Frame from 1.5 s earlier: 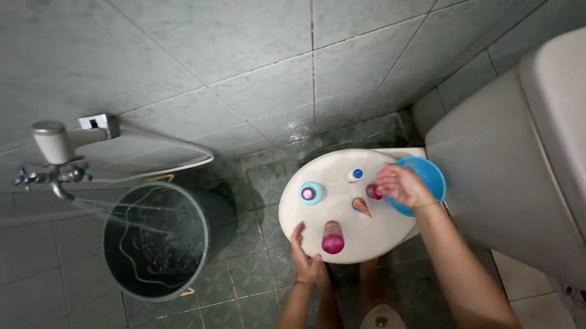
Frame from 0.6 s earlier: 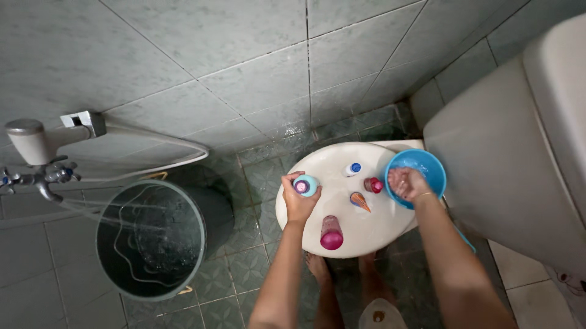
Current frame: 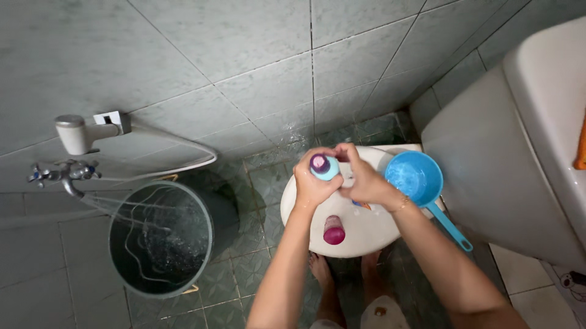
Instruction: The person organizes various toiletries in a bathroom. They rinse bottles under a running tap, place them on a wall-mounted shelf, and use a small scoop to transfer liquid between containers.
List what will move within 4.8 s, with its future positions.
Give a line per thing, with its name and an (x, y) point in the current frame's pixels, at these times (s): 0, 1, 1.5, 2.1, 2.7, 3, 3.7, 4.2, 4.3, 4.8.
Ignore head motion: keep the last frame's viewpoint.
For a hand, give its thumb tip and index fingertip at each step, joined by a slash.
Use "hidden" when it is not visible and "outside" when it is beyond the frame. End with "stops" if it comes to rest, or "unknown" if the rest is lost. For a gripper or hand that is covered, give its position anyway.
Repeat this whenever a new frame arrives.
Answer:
light blue Vixal cleaner bottle: (325, 168) outside hidden hidden hidden hidden hidden hidden hidden hidden
magenta Serasoft bottle: (333, 230) (333, 230) (333, 230) (333, 230) (333, 230) (333, 230) (333, 230) (318, 236) (319, 229) (325, 221)
left hand: (336, 171)/(330, 153) (324, 192)/(300, 167) (347, 184)/(324, 164) (343, 198)/(322, 179) (337, 201)/(318, 183) (334, 205)/(318, 186) (314, 277)/(296, 241) (326, 244)/(317, 226) (327, 237)/(317, 221) (309, 202)/(323, 196)
right hand: (335, 187)/(335, 150) (491, 220)/outside unknown

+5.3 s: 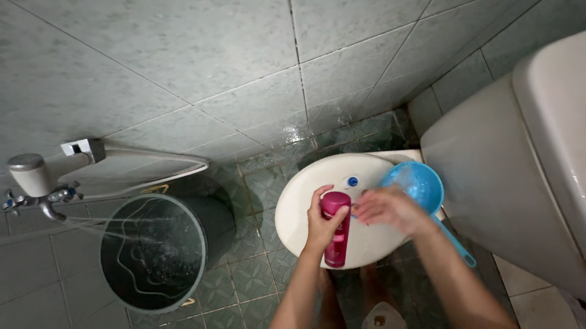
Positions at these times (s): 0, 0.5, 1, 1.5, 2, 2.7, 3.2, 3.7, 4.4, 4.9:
magenta Serasoft bottle: (336, 230) (357, 211) (340, 205) (305, 224) outside hidden hidden hidden hidden hidden
magenta Serasoft bottle with silver band: outside outside outside outside outside outside outside outside outside (321, 258)
left hand: (342, 208)/(332, 191) (332, 194)/(344, 180) (329, 217)/(337, 209) (273, 200)/(294, 195) (306, 209)/(285, 191) (328, 222)/(311, 200) (335, 226)/(319, 205) (351, 242)/(338, 219) (422, 321)/(419, 272) (345, 266)/(329, 252)
right hand: (375, 191)/(366, 198) (350, 209)/(357, 190) (325, 225)/(346, 195) (312, 258)/(326, 226) outside unknown

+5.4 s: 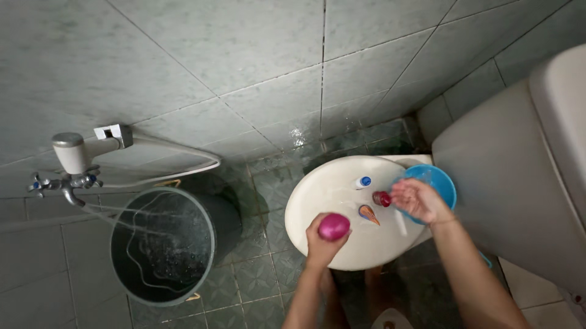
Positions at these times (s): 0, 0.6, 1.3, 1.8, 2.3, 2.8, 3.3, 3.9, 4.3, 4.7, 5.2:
magenta Serasoft bottle with silver band: (333, 228) (338, 206) (342, 217) (342, 212) (344, 197) (344, 197) (396, 215) hidden hidden hidden hidden
left hand: (350, 231)/(337, 217) (353, 210)/(345, 198) (367, 221)/(347, 207) (318, 207)/(340, 198) (320, 192)/(340, 193) (312, 200)/(322, 200) (322, 205)/(298, 190) outside unknown
right hand: (403, 181)/(394, 186) (322, 203)/(328, 193) (429, 174)/(414, 173) (387, 183)/(373, 193) (323, 200)/(336, 178) (321, 206)/(352, 178) (380, 232)/(414, 192) unknown

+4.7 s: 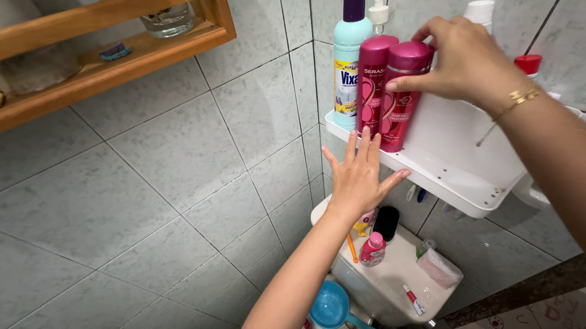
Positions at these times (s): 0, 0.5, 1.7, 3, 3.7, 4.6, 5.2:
magenta Serasoft bottle: (372, 85) (372, 85) (389, 91) (384, 91) (392, 86) (393, 96) (408, 105)
magenta Serasoft bottle with silver band: (401, 97) (402, 97) (421, 109) (409, 107) (437, 119) (352, 84) (378, 87)
left hand: (408, 173)/(373, 134) (405, 175)/(373, 134) (381, 118)/(367, 104) (413, 150)/(385, 120) (414, 154)/(403, 118) (367, 121)/(342, 99) (380, 126)/(360, 98)
right hand: (394, 93)/(423, 40) (414, 66)/(424, 41) (428, 94)/(440, 53) (389, 58)/(412, 40) (387, 57)/(398, 41) (395, 73)/(397, 45) (416, 93)/(418, 49)

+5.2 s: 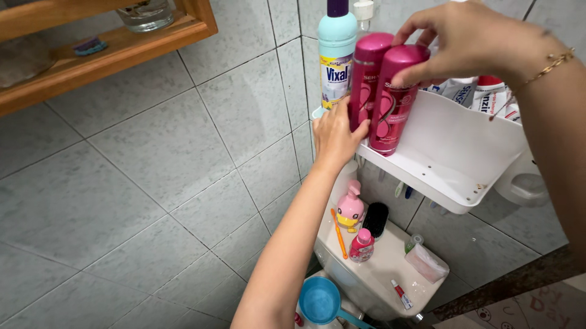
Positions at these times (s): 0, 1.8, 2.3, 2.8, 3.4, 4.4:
magenta Serasoft bottle: (394, 101) (361, 125) stops
magenta Serasoft bottle with silver band: (365, 82) (340, 118) stops
small pink baby bottle with cartoon label: (362, 247) (362, 247) (353, 244) (276, 327) (264, 316) (249, 315)
left hand: (367, 121)/(348, 93) (336, 172)/(343, 136) (275, 304)/(272, 281) (291, 326)/(282, 317) (273, 310)/(264, 302) (260, 307)/(248, 295)

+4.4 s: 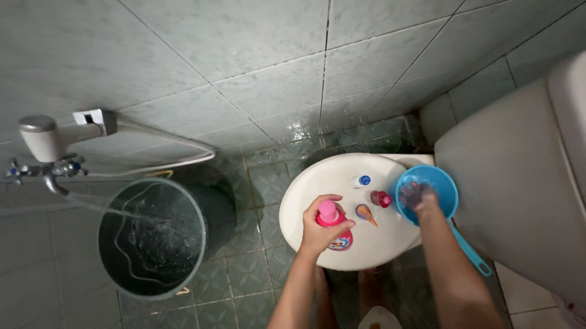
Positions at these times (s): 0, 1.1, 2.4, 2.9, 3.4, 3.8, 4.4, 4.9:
small pink baby bottle with cartoon label: (335, 226) (344, 210) (334, 203) (314, 205) (425, 245) hidden (448, 261) (396, 232)
orange toothbrush: (567, 204) (567, 204) (567, 204) (567, 204) (567, 204) (556, 194) (543, 181) (536, 212)
left hand: (351, 224)/(340, 200) (358, 230)/(353, 216) (327, 195)/(337, 189) (302, 204)/(319, 193) (313, 218)/(290, 200) (474, 267)/(462, 209) (469, 250)/(435, 205) (369, 168)/(384, 170)
right hand: (422, 177)/(411, 177) (345, 170)/(341, 183) (319, 197)/(323, 174) (301, 210)/(312, 189) (394, 241)/(419, 214) outside (503, 200)/(503, 199) (518, 246)/(519, 224)

